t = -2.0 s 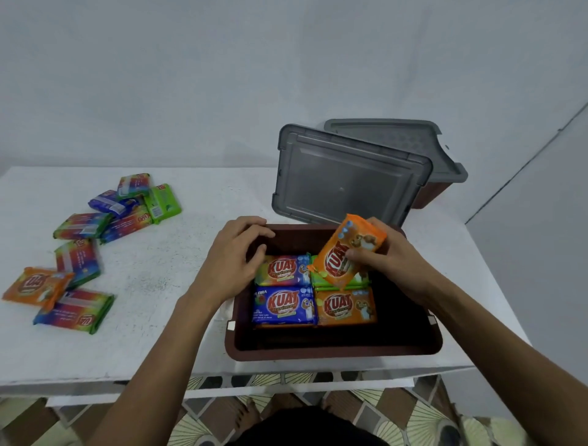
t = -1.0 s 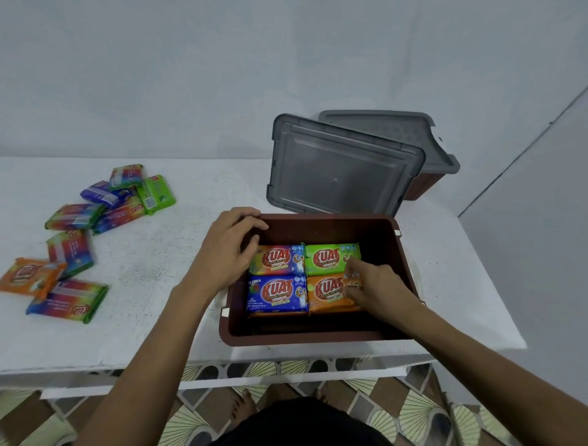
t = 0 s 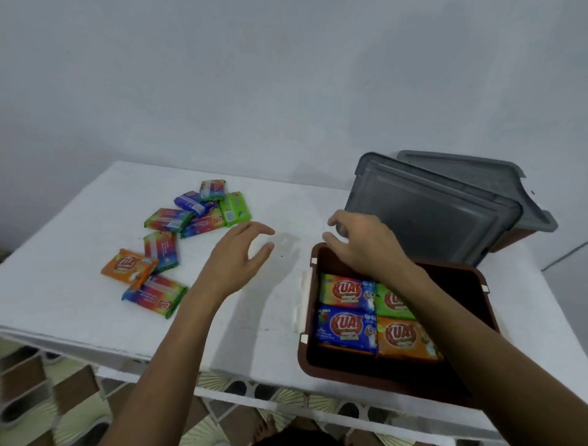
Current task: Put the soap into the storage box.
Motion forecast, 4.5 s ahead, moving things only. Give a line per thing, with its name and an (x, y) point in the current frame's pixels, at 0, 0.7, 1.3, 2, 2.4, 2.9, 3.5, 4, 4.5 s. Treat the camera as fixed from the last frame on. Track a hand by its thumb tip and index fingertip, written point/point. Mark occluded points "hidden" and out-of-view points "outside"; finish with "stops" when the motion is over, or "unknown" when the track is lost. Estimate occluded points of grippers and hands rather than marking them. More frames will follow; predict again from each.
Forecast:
green soap bar: (235, 208) (228, 205) (232, 208) (280, 205) (342, 216) (369, 273) (343, 285) stops
rainbow soap bar: (169, 219) (177, 216) (180, 220) (202, 197) (266, 202) (331, 230) (334, 235) (336, 235) (355, 256)
left hand: (272, 243)/(274, 233) (175, 227)/(180, 204) (178, 234)/(185, 204) (219, 212)/(213, 180) (259, 220)/(254, 183) (320, 245)/(310, 215) (323, 249)/(313, 219) (324, 250)/(316, 218) (337, 251)/(341, 221)
right hand: (323, 231)/(328, 219) (226, 216)/(223, 203) (230, 225)/(220, 211) (287, 199)/(280, 191) (353, 219)/(348, 195) (388, 276)/(383, 250) (359, 287)/(355, 266) (368, 282)/(362, 269) (364, 260)/(359, 249)

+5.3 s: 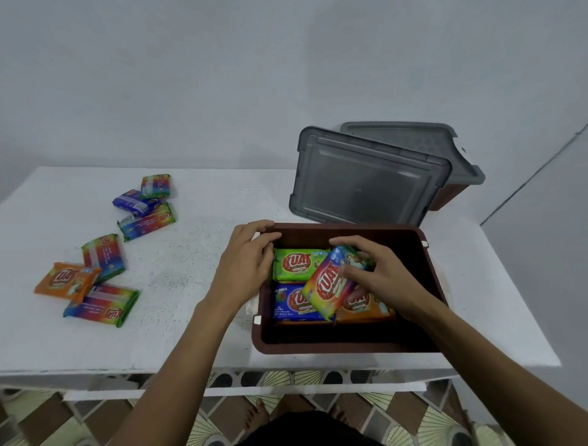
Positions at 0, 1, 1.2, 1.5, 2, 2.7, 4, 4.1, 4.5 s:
rainbow soap bar: (334, 280) (301, 300) stops
rainbow soap bar: (146, 222) (146, 222) (146, 222) (146, 222) (146, 222) (137, 222) (231, 197) (254, 195) (338, 225)
orange soap bar: (67, 280) (67, 280) (67, 280) (67, 280) (67, 280) (86, 277) (173, 217) (196, 215) (272, 213)
left hand: (270, 244)/(277, 235) (268, 245)/(272, 235) (268, 245)/(272, 234) (264, 250)/(269, 232) (132, 260)/(129, 245) (101, 277)/(87, 263) (181, 226)/(157, 190) (205, 229)/(175, 188) (282, 230)/(265, 185)
right hand: (338, 267)/(330, 240) (309, 296)/(313, 278) (311, 295)/(313, 277) (300, 260)/(304, 247) (187, 215)/(190, 204) (152, 232)/(151, 215) (239, 220)/(230, 201) (257, 215)/(252, 195) (335, 226)/(338, 187)

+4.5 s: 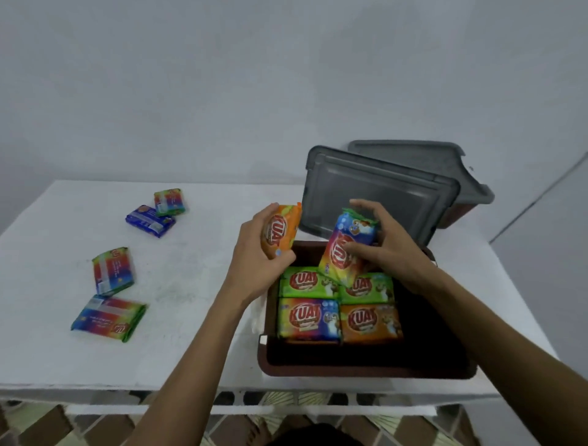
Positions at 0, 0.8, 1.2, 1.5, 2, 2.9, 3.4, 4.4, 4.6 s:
rainbow soap bar: (348, 246) (370, 282) (368, 283) (363, 286) stops
orange soap bar: (281, 230) (303, 241) (303, 243) (306, 247) (319, 249) (383, 308) (373, 317) (368, 321) (368, 321)
left hand: (291, 249)/(275, 203) (309, 265)/(298, 216) (310, 268)/(298, 218) (311, 270)/(301, 219) (326, 274)/(314, 223) (290, 267)/(293, 249) (290, 271)/(290, 253) (204, 259)/(206, 247) (152, 256)/(151, 245)
right hand: (344, 246)/(348, 207) (381, 275)/(377, 257) (375, 281)/(372, 262) (375, 267)/(375, 253) (324, 247)/(323, 250) (390, 292)/(378, 284) (380, 311)/(376, 290) (271, 213)/(272, 201) (219, 202)/(220, 192)

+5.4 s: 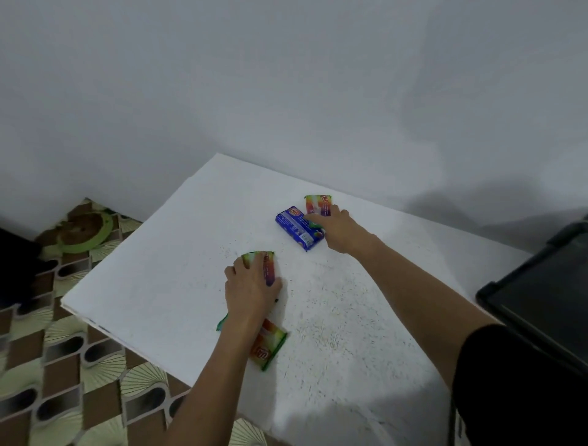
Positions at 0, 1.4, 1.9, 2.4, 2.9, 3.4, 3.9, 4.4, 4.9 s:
rainbow soap bar: (319, 206) outside (548, 426) (521, 412) stops
rainbow soap bar: (261, 269) (484, 328) (527, 363) (539, 373) (579, 407) outside outside stops
left hand: (279, 275)/(259, 251) (489, 345)/(450, 300) (530, 377)/(489, 332) (542, 387)/(502, 338) outside/(553, 376) (515, 407)/(511, 375) (509, 405)/(505, 378) (508, 414)/(502, 381) (339, 345)/(341, 324)
right hand: (328, 231)/(308, 211) outside outside (566, 435)/(565, 396) outside outside outside/(557, 441) outside/(564, 431) (438, 307)/(431, 285)

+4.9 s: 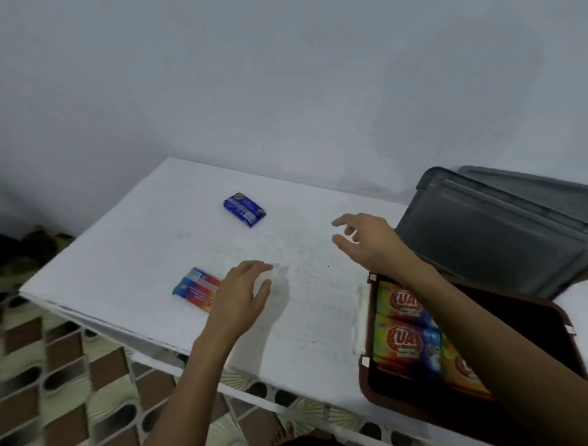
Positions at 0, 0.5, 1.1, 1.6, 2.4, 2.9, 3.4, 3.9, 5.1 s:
blue soap bar: (244, 209) (236, 205) (238, 207) (304, 221) (504, 305) (475, 322) (478, 323) (488, 328) (488, 328)
rainbow soap bar: (199, 290) (209, 286) (210, 278) (253, 252) (406, 267) (409, 270) (418, 276) (459, 300) (472, 361)
left hand: (269, 279)/(271, 266) (233, 297)/(203, 268) (228, 283)/(208, 259) (248, 239)/(250, 230) (401, 257)/(390, 242) (407, 262)/(393, 244) (415, 265)/(402, 247) (439, 281)/(423, 254) (395, 288)/(394, 273)
right hand: (333, 233)/(331, 222) (241, 216)/(245, 203) (244, 211)/(244, 205) (315, 217)/(313, 203) (533, 300)/(521, 281) (503, 319)/(498, 299) (490, 313)/(492, 289) (498, 306)/(490, 281) (493, 368)/(490, 337)

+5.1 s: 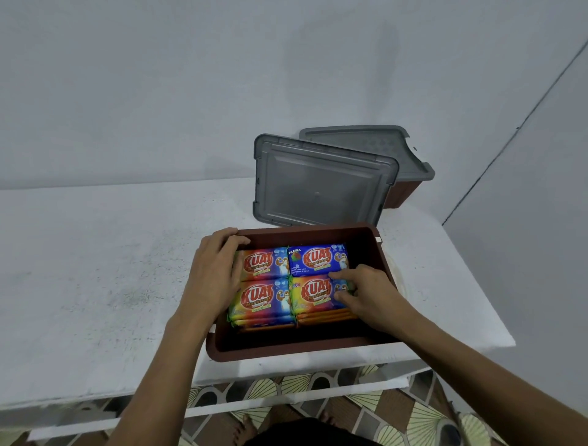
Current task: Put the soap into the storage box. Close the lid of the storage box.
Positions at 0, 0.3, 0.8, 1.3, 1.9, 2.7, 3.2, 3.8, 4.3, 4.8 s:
gray plastic box lid: (322, 182) (322, 182) (321, 185) (318, 186) (305, 222) (305, 281) (304, 283) (304, 282) (347, 253) (379, 230)
brown plastic storage box: (306, 292) (306, 292) (306, 292) (306, 292) (306, 292) (306, 292) (306, 292) (313, 350) (357, 308) (388, 278)
left hand: (243, 253)/(243, 241) (248, 251)/(246, 239) (260, 184)/(257, 177) (251, 184)/(254, 173) (225, 213)/(218, 201) (227, 280)/(220, 263) (225, 282)/(211, 276) (220, 277)/(225, 272) (285, 244)/(282, 237) (331, 216)/(323, 212)
right hand: (331, 292)/(331, 267) (333, 268)/(333, 249) (385, 195)/(386, 204) (385, 207)/(376, 208) (370, 219)/(378, 216) (381, 270)/(385, 255) (382, 272)/(388, 261) (381, 271)/(382, 251) (416, 237)/(416, 223) (445, 214)/(447, 203)

